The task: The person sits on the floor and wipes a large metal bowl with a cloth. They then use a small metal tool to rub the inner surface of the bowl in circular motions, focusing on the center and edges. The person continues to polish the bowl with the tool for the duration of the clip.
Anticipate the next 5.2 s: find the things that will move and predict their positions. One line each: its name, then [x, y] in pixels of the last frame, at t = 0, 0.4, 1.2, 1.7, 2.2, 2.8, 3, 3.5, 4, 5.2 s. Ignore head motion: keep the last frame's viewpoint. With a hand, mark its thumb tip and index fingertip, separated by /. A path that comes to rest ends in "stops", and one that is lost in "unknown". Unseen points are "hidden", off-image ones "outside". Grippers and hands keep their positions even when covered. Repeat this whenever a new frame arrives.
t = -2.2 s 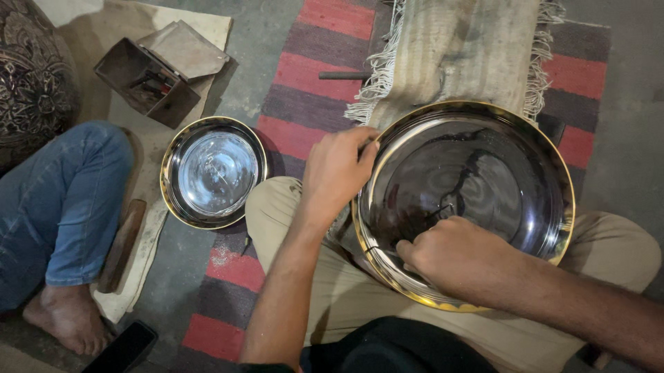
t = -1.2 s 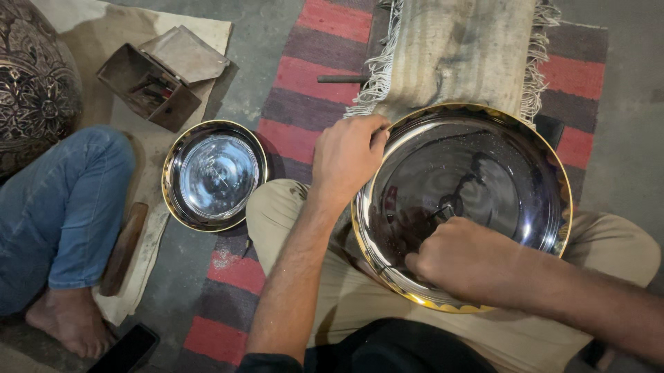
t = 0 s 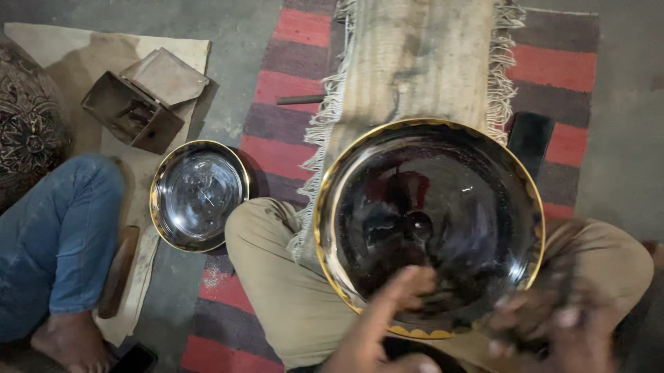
small dark metal divider tool: [539, 316] [486, 322] [467, 295] [473, 312] [470, 313] [474, 318] [502, 311] [482, 318] [483, 263] [471, 247]
left hand: [426, 355]/[411, 268] [480, 354]/[489, 295] [479, 335]/[496, 322] [485, 353]/[483, 327] [452, 372]/[455, 321] [482, 371]/[463, 301] [463, 371]/[442, 245] outside/[473, 269] [430, 251]/[401, 200] [448, 240]/[415, 194]
right hand: [568, 307]/[564, 281] [512, 303]/[496, 272] [478, 256]/[458, 245] [481, 262]/[460, 255] [483, 269]/[457, 264] [487, 272]/[463, 274] [504, 252]/[470, 283] [491, 268]/[477, 267] [485, 281]/[514, 217] [492, 282]/[475, 198]

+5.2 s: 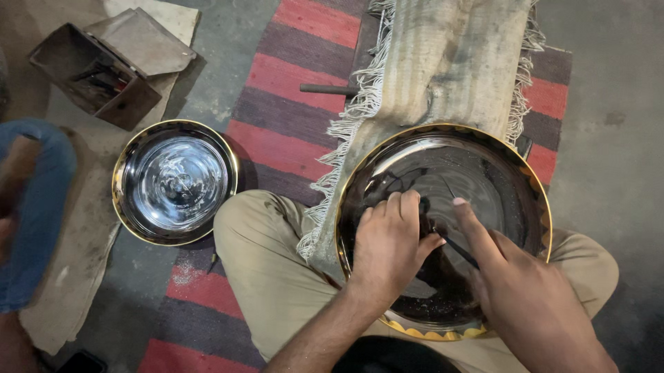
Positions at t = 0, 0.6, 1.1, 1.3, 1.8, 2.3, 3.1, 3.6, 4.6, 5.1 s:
small dark metal divider tool: [462, 251] [434, 232] [388, 209] [384, 214] [570, 299] [493, 320] [452, 316] [456, 315] [465, 263] [464, 266]
left hand: [440, 243]/[415, 197] [404, 236]/[380, 199] [330, 223]/[303, 193] [330, 222]/[304, 190] [452, 343]/[431, 239] [506, 366]/[517, 296] [470, 368]/[459, 320] [470, 357]/[457, 325] [432, 246]/[415, 188] [433, 248]/[416, 190]
right hand: [478, 283]/[469, 205] [438, 236]/[448, 201] [417, 227]/[408, 211] [412, 230]/[401, 215] [581, 280]/[568, 253] [482, 322]/[477, 287] [441, 300]/[441, 278] [433, 303]/[444, 277] [467, 287]/[482, 229] [466, 288]/[480, 229]

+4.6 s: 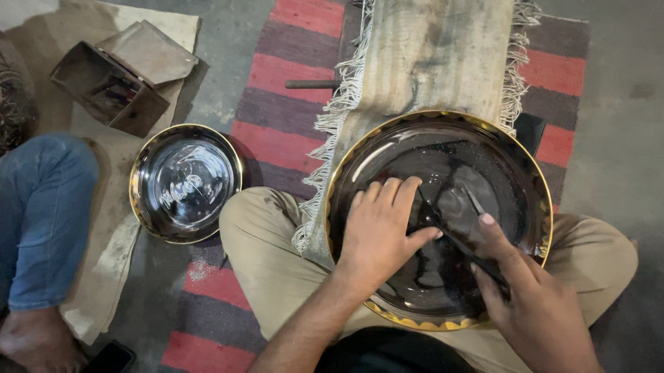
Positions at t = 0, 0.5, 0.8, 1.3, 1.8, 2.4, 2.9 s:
large dark metal bowl with gold rim: [438, 220] [439, 220] [440, 220] [442, 222] [442, 223] [451, 220] [453, 218]
small dark metal divider tool: [472, 254] [471, 256] [463, 244] [460, 243] [453, 241] [386, 211] [394, 229]
left hand: [436, 237]/[416, 179] [437, 239]/[417, 181] [436, 237]/[417, 180] [439, 236]/[419, 178] [438, 239]/[417, 180] [328, 218]/[312, 193] [347, 201]/[347, 190]
right hand: [475, 278]/[488, 218] [474, 279]/[486, 218] [471, 276]/[468, 208] [471, 272]/[465, 208] [452, 265]/[449, 198] [419, 239]/[405, 223] [426, 259]/[405, 236]

